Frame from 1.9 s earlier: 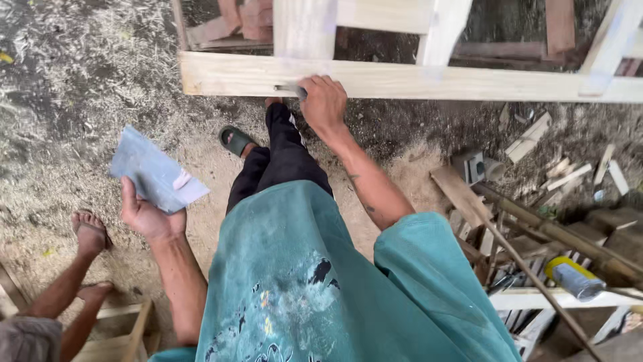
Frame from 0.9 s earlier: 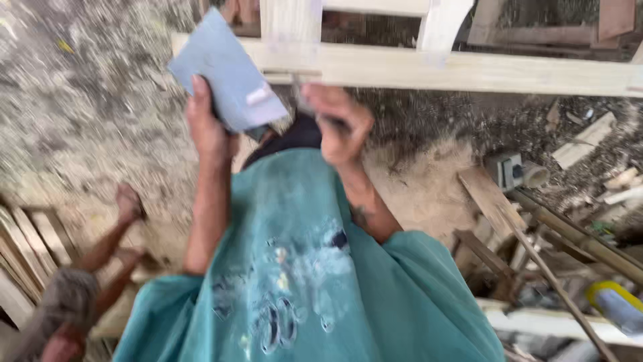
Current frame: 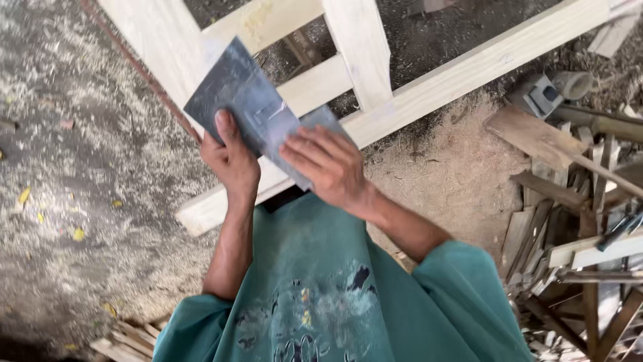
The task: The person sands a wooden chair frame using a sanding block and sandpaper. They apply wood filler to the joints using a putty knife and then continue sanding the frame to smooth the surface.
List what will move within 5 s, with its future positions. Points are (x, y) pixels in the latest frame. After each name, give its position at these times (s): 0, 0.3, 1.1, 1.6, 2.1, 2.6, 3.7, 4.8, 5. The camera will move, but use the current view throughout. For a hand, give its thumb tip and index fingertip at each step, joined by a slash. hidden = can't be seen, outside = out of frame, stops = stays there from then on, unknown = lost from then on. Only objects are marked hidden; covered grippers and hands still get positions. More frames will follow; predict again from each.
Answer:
large metal putty plate: (244, 103) (162, 66) (147, 80) (131, 88) (145, 104) (185, 112) (255, 147) (149, 53) (137, 57)
small metal putty scraper: (318, 141) (366, 101) (333, 90) (362, 73) (341, 87) (260, 146) (360, 148) (221, 91) (218, 107)
left hand: (223, 115)/(237, 118) (132, 85)/(159, 90) (113, 80)/(131, 81) (96, 88)/(120, 92) (115, 104)/(131, 108) (149, 115)/(172, 98) (244, 175)/(245, 153) (117, 78)/(155, 61) (114, 95)/(158, 76)
right hand: (306, 159)/(289, 147) (368, 109)/(362, 94) (318, 104)/(331, 75) (367, 88)/(368, 75) (323, 100)/(332, 83) (269, 152)/(258, 136) (367, 144)/(363, 139) (225, 121)/(219, 112) (222, 140)/(204, 135)

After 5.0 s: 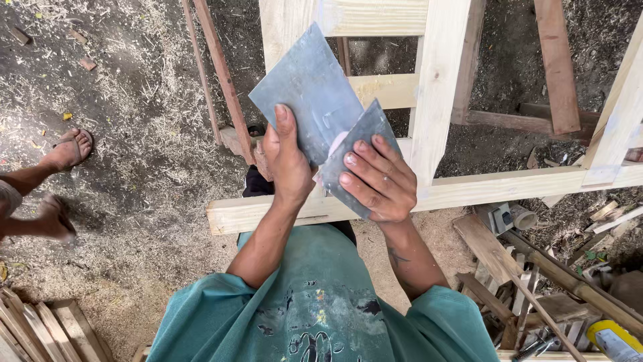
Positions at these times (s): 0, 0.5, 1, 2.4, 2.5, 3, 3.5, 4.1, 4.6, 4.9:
large metal putty plate: (306, 93) (305, 118) (288, 94) (303, 115) (300, 117) (276, 125) (262, 85) (150, 60) (157, 87) (149, 65)
small metal putty scraper: (360, 159) (384, 159) (397, 127) (366, 172) (378, 171) (413, 140) (348, 144) (446, 32) (419, 23) (416, 17)
left hand: (278, 112)/(306, 108) (270, 134)/(292, 117) (257, 116)/(282, 104) (267, 136)/(298, 121) (266, 140)/(298, 127) (238, 141)/(271, 123) (242, 117)/(270, 126) (112, 68)/(138, 66) (128, 82)/(148, 91) (120, 56)/(138, 61)
right hand: (343, 182)/(343, 177) (367, 179)/(370, 175) (403, 131)/(395, 128) (348, 187)/(344, 184) (353, 187)/(351, 185) (407, 143)/(396, 135) (328, 158)/(316, 146) (451, 34)/(450, 28) (404, 42)/(425, 20) (416, 39)/(422, 19)

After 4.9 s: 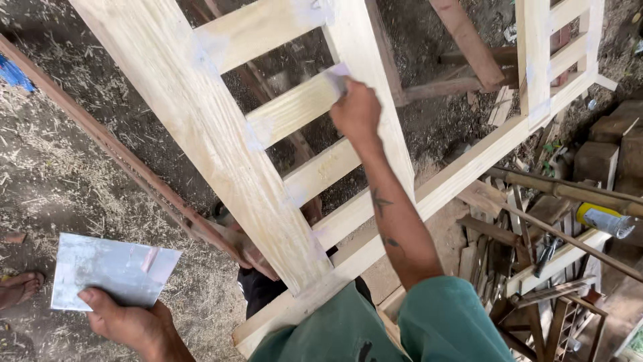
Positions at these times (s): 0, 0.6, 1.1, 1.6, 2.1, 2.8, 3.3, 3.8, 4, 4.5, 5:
large metal putty plate: (114, 271) (119, 282) (114, 293) (104, 290) (105, 294) (170, 295) (249, 260) (356, 309) (381, 313) (387, 361) outside
small metal putty scraper: (337, 77) (323, 72) (351, 75) (333, 90) (293, 103) (369, 130) (378, 194) (425, 307) (441, 298) (460, 297) outside
left hand: (84, 294)/(98, 271) (82, 311)/(101, 290) (81, 318)/(101, 298) (72, 315)/(85, 291) (79, 316)/(84, 291) (144, 323)/(145, 297) (233, 291)/(239, 266) (359, 341)/(347, 305) (381, 346)/(365, 308) outside/(382, 358) outside
right hand: (346, 97)/(342, 75) (325, 88)/(324, 78) (362, 94)/(361, 75) (336, 108)/(334, 94) (308, 107)/(303, 95) (374, 135)/(372, 126) (379, 196)/(371, 194) (424, 313)/(431, 315) (437, 302)/(443, 306) (455, 298)/(459, 307) outside

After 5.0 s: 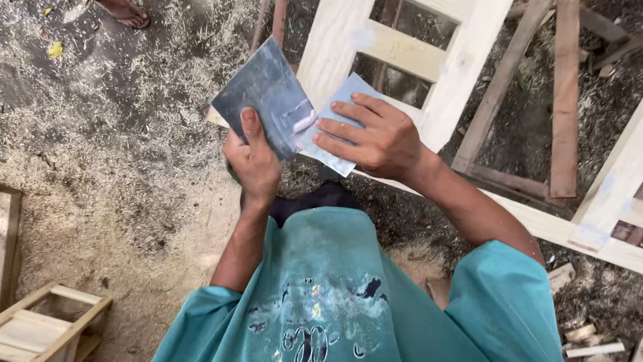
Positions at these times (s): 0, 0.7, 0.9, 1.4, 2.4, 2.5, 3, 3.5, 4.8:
large metal putty plate: (264, 100) outside outside outside outside outside outside outside outside
small metal putty scraper: (340, 124) outside outside outside outside outside outside outside outside
left hand: (246, 116)/(264, 109) outside outside outside outside outside outside outside outside
right hand: (334, 141)/(319, 135) (116, 4)/outside outside outside outside outside outside outside outside

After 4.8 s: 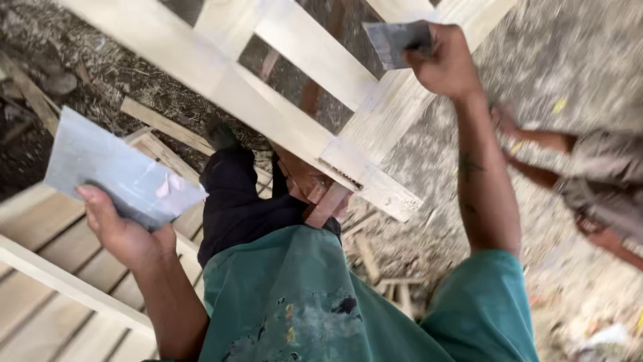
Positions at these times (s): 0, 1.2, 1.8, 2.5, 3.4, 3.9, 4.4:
large metal putty plate: (119, 169) hidden outside (25, 9) outside outside outside
small metal putty scraper: (398, 43) (350, 51) (350, 52) (420, 25) (365, 65) (390, 65) (285, 133)
right hand: (410, 55)/(402, 45) (376, 59)/(364, 64) (375, 61)/(357, 61) (442, 28)/(432, 27) (381, 71)/(370, 65) (409, 71)/(399, 72) (279, 154)/(284, 141)

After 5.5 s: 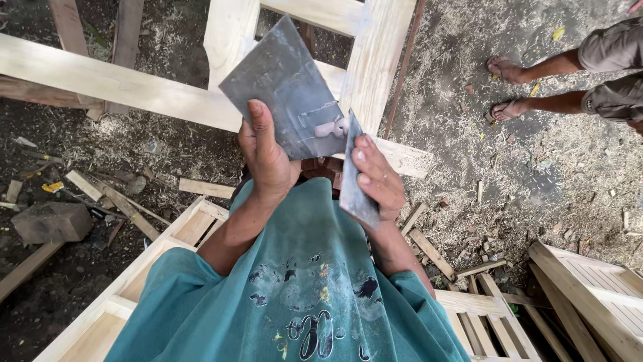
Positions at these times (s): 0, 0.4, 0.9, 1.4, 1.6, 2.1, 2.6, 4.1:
large metal putty plate: (284, 90) (283, 76) (283, 16) outside outside (173, 22) (175, 27) (178, 19)
small metal putty scraper: (358, 171) (403, 144) (321, 93) (344, 66) (331, 47) (318, 59) (322, 71) (323, 72)
left hand: (252, 110)/(275, 92) (255, 97)/(277, 86) (265, 25)/(278, 36) outside outside (139, 12)/(157, 26) (141, 17)/(157, 28) (142, 12)/(155, 18)
right hand: (343, 185)/(361, 181) (391, 143)/(390, 138) (327, 113)/(306, 95) (355, 71)/(340, 56) (348, 47)/(335, 42) (332, 54)/(322, 53) (336, 71)/(323, 67) (337, 73)/(324, 70)

